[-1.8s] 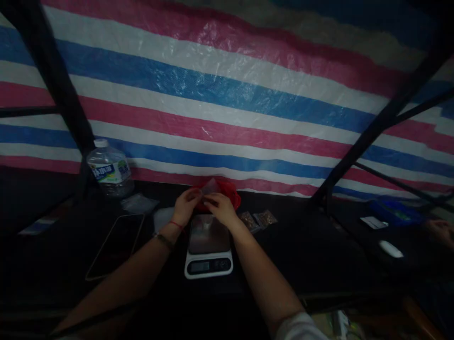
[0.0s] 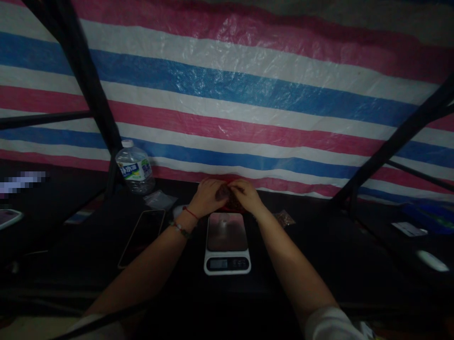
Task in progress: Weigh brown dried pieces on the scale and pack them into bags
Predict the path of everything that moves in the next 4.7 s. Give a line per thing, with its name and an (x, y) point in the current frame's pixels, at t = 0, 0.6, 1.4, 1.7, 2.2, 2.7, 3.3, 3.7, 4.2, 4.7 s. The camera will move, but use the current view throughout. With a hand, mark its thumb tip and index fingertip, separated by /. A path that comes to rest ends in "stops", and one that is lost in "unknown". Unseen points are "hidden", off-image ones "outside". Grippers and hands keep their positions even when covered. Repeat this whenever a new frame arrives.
small clear zip bag: (223, 193) (212, 201) (209, 200) (208, 213) (219, 200) stops
left hand: (226, 200)/(228, 186) (215, 206)/(217, 202) (210, 206)/(215, 194) (214, 223)/(219, 208) (221, 205)/(224, 200) unknown
right hand: (234, 188)/(227, 187) (218, 207)/(218, 191) (234, 212)/(225, 201) (231, 205)/(225, 204) (226, 209)/(220, 202) (231, 199)/(225, 198) (226, 199)/(221, 195) (227, 192)/(220, 192) (229, 206)/(225, 205) (224, 198)/(218, 195)

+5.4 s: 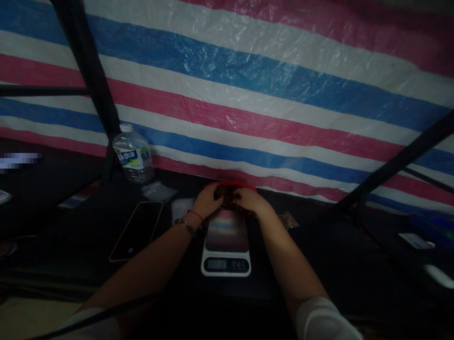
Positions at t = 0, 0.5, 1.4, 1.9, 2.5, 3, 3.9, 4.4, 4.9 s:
small clear zip bag: (219, 193) (220, 195) (221, 197) (221, 198) (219, 196) (220, 194) (219, 196) (222, 196) (200, 218)
left hand: (223, 196)/(224, 185) (224, 199)/(223, 190) (225, 201)/(228, 192) (225, 201)/(228, 193) (223, 200)/(226, 190) (224, 197)/(224, 186) (225, 200)/(226, 184) (227, 202)/(227, 178) (195, 234)/(209, 211)
right hand: (234, 201)/(231, 198) (235, 206)/(232, 201) (228, 194)/(222, 190) (227, 195)/(221, 194) (234, 192)/(228, 192) (254, 221)/(248, 223) (228, 194)/(222, 196) (230, 198)/(225, 190) (230, 223)/(226, 215)

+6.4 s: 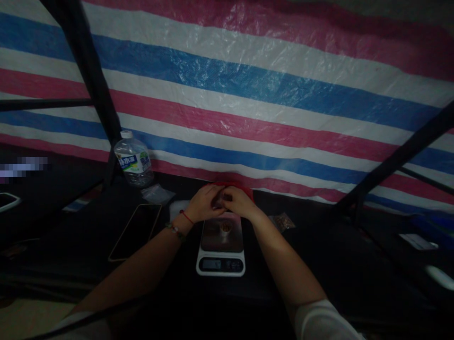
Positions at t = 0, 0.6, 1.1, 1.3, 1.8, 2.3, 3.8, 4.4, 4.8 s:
small clear zip bag: (218, 200) (208, 193) (208, 192) (208, 193) (211, 197) stops
small clear measuring cup: (226, 230) (224, 224) stops
left hand: (225, 209)/(226, 187) (215, 198)/(210, 186) (214, 197)/(211, 187) (215, 198)/(211, 186) (217, 201)/(216, 190) stops
right hand: (222, 200)/(221, 200) (230, 233)/(219, 227) (230, 229)/(220, 219) (231, 216)/(223, 205) (233, 206)/(228, 203) (234, 206)/(229, 201) (228, 213)/(222, 214) (226, 219)/(219, 216) (230, 219)/(222, 220)

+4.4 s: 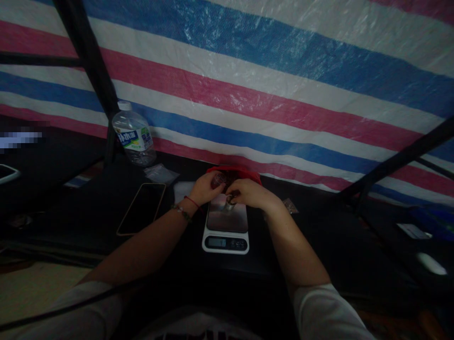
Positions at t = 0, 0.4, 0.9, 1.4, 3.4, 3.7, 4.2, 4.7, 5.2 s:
small clear measuring cup: (231, 202) (231, 202) (231, 202) (231, 202) (231, 202) (231, 200) (238, 182) (241, 184) (236, 193)
right hand: (232, 201)/(225, 198) (236, 201)/(228, 201) (230, 203)/(226, 204) (235, 195)/(235, 196) unknown

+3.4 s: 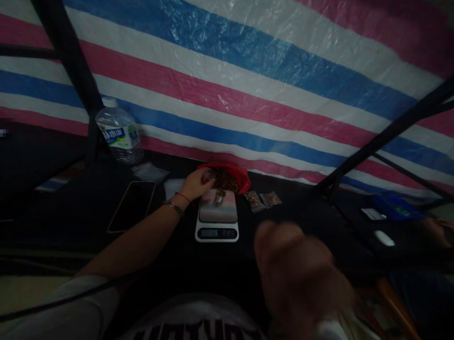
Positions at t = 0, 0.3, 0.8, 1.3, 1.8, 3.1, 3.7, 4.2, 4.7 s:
small clear measuring cup: (220, 196) (221, 195) (227, 178) (230, 180) (226, 188) (221, 196) (221, 196) (221, 196) (242, 177)

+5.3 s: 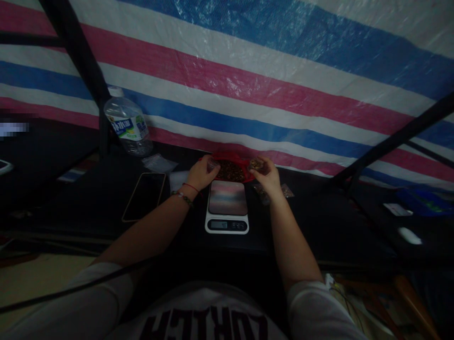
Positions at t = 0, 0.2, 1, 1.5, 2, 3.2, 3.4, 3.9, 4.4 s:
small clear zip bag: (213, 165) (212, 166) (213, 165) (212, 165) (214, 165) (211, 165) (210, 163) (214, 173) (230, 190)
small clear measuring cup: (256, 165) (248, 169) (238, 178) (231, 197) (231, 195) (231, 195) (231, 195) (231, 195) (234, 196)
left hand: (218, 167)/(213, 158) (218, 166)/(213, 158) (218, 167)/(214, 159) (218, 167)/(214, 159) (219, 167)/(215, 160) (216, 164)/(213, 158) (215, 164)/(211, 157) (219, 180)/(220, 174) (235, 197)/(239, 188)
right hand: (250, 170)/(256, 158) (242, 172)/(247, 163) (238, 183)/(233, 171) (234, 197)/(230, 177) (247, 236)/(243, 222) (250, 230)/(245, 220) (248, 191)/(240, 188) (223, 175)/(217, 168) (228, 171)/(222, 171)

